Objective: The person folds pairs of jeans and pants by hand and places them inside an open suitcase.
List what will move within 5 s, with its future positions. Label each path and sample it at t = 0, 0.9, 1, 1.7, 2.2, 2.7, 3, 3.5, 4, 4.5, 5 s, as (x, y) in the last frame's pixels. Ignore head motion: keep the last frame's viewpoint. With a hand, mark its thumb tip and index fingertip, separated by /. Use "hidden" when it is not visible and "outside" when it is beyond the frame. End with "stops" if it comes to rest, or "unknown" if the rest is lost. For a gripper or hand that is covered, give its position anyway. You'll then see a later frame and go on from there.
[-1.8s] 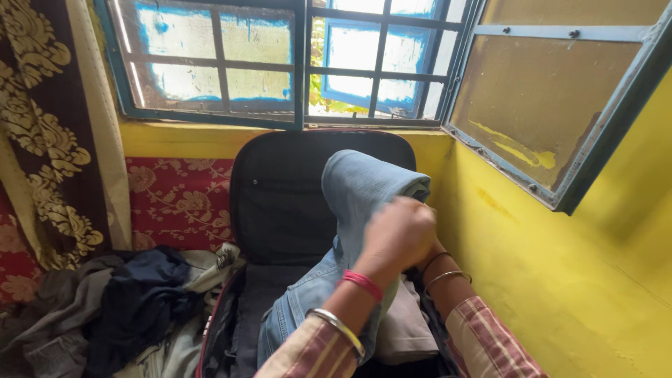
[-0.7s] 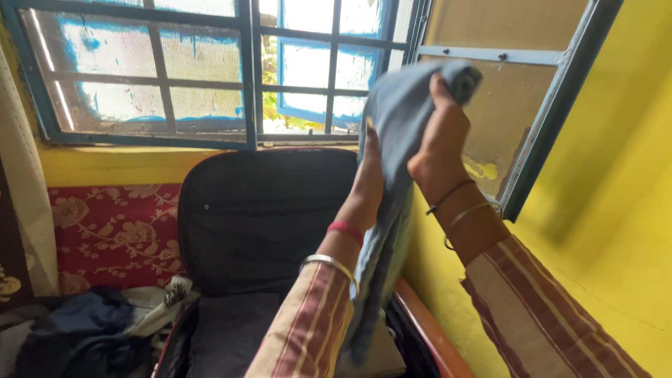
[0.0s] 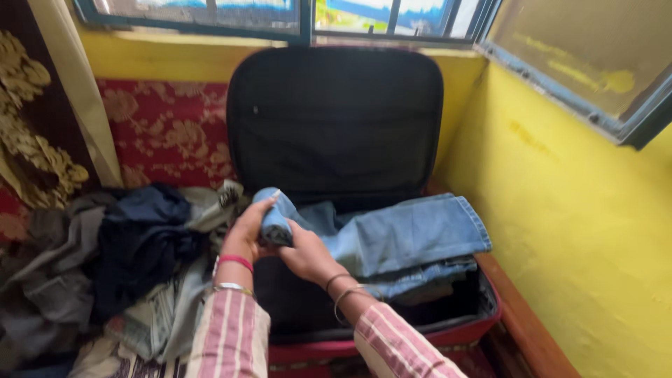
light blue jeans: (362, 242) (346, 258) (349, 259) (346, 261) (348, 255) (347, 255) (348, 257) (345, 256) (342, 266) (337, 262) (336, 261)
left hand: (275, 197)/(278, 214) (232, 271)/(209, 259) (246, 270)/(224, 260) (343, 283)/(328, 241) (346, 290)/(347, 258) (343, 284)/(353, 266) (356, 286)/(351, 272) (329, 280)/(315, 254) (316, 262)/(306, 245) (313, 263)/(304, 241) (311, 263)/(303, 240)
right hand: (279, 246)/(283, 220) (374, 276)/(380, 250) (373, 277)/(378, 252) (377, 270)/(382, 246) (390, 269)/(385, 247) (401, 264)/(398, 261) (392, 261)/(400, 269) (396, 252)/(400, 250) (417, 233)/(428, 213) (448, 226)/(461, 214) (453, 213)/(461, 215)

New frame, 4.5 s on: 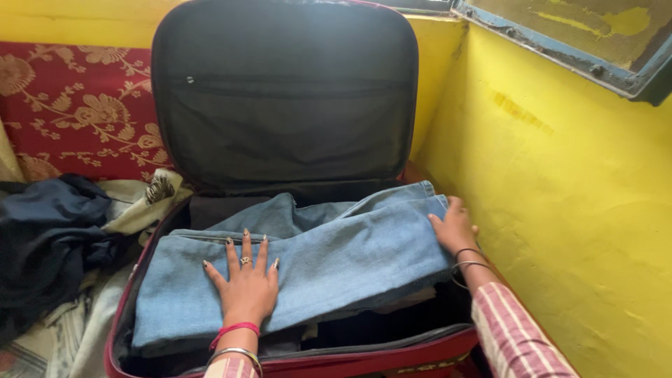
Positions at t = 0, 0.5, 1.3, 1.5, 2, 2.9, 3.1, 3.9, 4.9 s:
light blue jeans: (304, 262) (304, 261) (306, 259) (306, 261) (307, 259) (311, 264) (311, 262) (309, 268) (327, 262)
left hand: (274, 265)/(263, 238) (271, 266)/(261, 237) (270, 266)/(261, 238) (272, 265)/(261, 238) (271, 266)/(261, 238) (262, 258)/(251, 233) (262, 256)/(254, 231) (278, 262)/(246, 237) (290, 264)/(281, 236)
right hand: (432, 214)/(444, 200) (436, 200)/(445, 201) (436, 207)/(440, 210) (441, 210)/(449, 204) (447, 169)/(452, 171) (441, 202)/(442, 204) (433, 210)/(433, 212) (435, 212)/(435, 214) (467, 210)/(483, 214)

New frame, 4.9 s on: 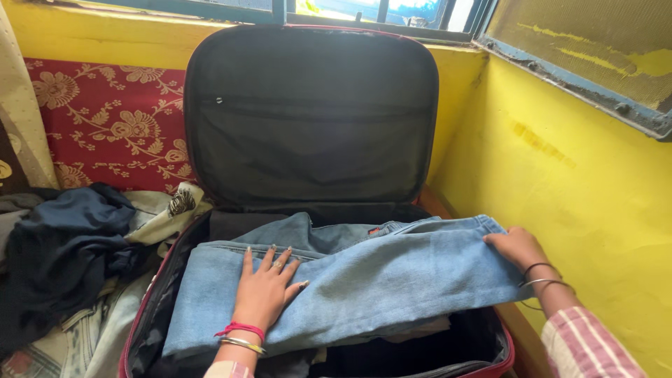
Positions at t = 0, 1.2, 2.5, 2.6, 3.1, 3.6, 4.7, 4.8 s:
left hand: (305, 285)/(297, 256) (288, 258)/(264, 241) (328, 284)/(324, 276) (318, 264)/(313, 269) (324, 273)/(309, 267) (320, 277)/(300, 272) (272, 280)/(267, 268) (276, 283)/(265, 268)
right hand: (487, 237)/(504, 242) (483, 238)/(499, 237) (371, 256)/(364, 259) (368, 243)/(366, 253) (356, 239)/(369, 227) (331, 258)/(331, 258) (300, 257)/(301, 251) (301, 253)/(301, 246)

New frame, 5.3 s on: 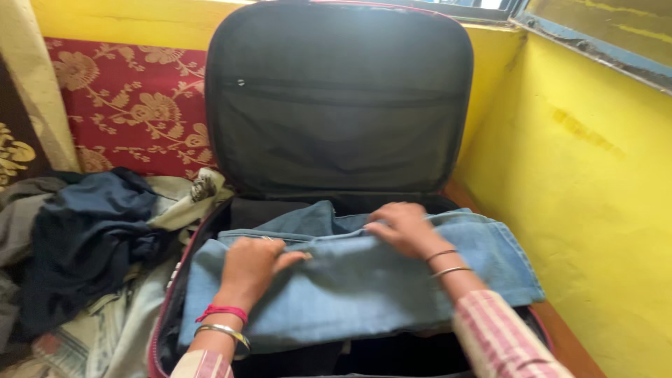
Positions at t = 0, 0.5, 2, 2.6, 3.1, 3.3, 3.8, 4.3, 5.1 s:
light blue jeans: (357, 278) (355, 275) (355, 278) (347, 271) (338, 270) (333, 274) (337, 272) (347, 272) (311, 271)
left hand: (304, 258)/(274, 260) (325, 240)/(313, 217) (333, 243)/(335, 240) (339, 259)/(323, 250) (270, 251)/(250, 237) (271, 258)/(251, 241) (362, 279)/(351, 242) (357, 283)/(342, 250) (236, 226)/(268, 237)
right hand: (369, 228)/(373, 223) (492, 241)/(514, 247) (446, 190)/(450, 194) (408, 210)/(412, 206) (462, 236)/(487, 237) (441, 237)/(475, 239) (486, 248)/(512, 274) (488, 253)/(494, 282) (297, 256)/(299, 237)

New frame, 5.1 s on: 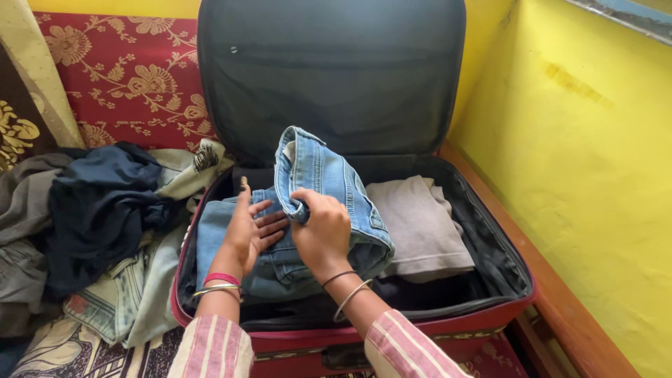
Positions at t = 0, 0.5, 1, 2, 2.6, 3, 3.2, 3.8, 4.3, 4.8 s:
light blue jeans: (310, 226) (305, 222) (297, 223) (273, 227) (271, 229) (275, 231) (272, 227) (386, 108) (428, 207) (424, 233)
left hand: (236, 187)/(268, 200) (254, 169)/(267, 192) (293, 199)/(256, 216) (288, 179)/(272, 149) (280, 218)/(262, 190) (280, 217)/(260, 192) (276, 213)/(252, 187) (289, 121)/(324, 124) (365, 188)/(326, 196) (411, 231)/(355, 216)
right hand: (295, 210)/(296, 191) (271, 240)/(265, 229) (271, 262)/(266, 238) (307, 209)/(307, 182) (289, 232)/(297, 201) (309, 218)/(321, 230) (304, 219)/(307, 220) (410, 142)/(406, 106) (455, 258)/(420, 228) (451, 226)/(439, 221)

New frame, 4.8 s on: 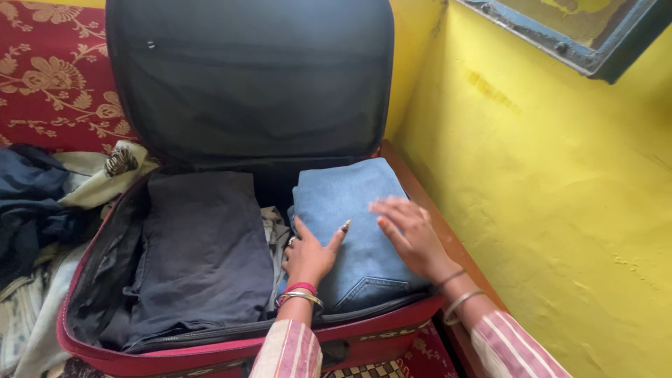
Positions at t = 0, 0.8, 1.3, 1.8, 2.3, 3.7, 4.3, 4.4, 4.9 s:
light blue jeans: (357, 233) (348, 238) (343, 242) (347, 240) (347, 239) (354, 237) stops
left hand: (345, 232)/(292, 219) (360, 224)/(347, 197) (355, 237)/(339, 207) (360, 238)/(335, 203) (356, 284)/(336, 213) (208, 311)/(185, 238) (219, 309)/(190, 236) (218, 311)/(189, 241) (222, 305)/(193, 243)
right hand: (381, 225)/(371, 220) (366, 216)/(368, 195) (360, 225)/(367, 199) (353, 230)/(354, 202) (345, 235)/(356, 199) (197, 303)/(208, 240) (207, 282)/(219, 234) (205, 286)/(218, 240) (209, 283)/(221, 241)

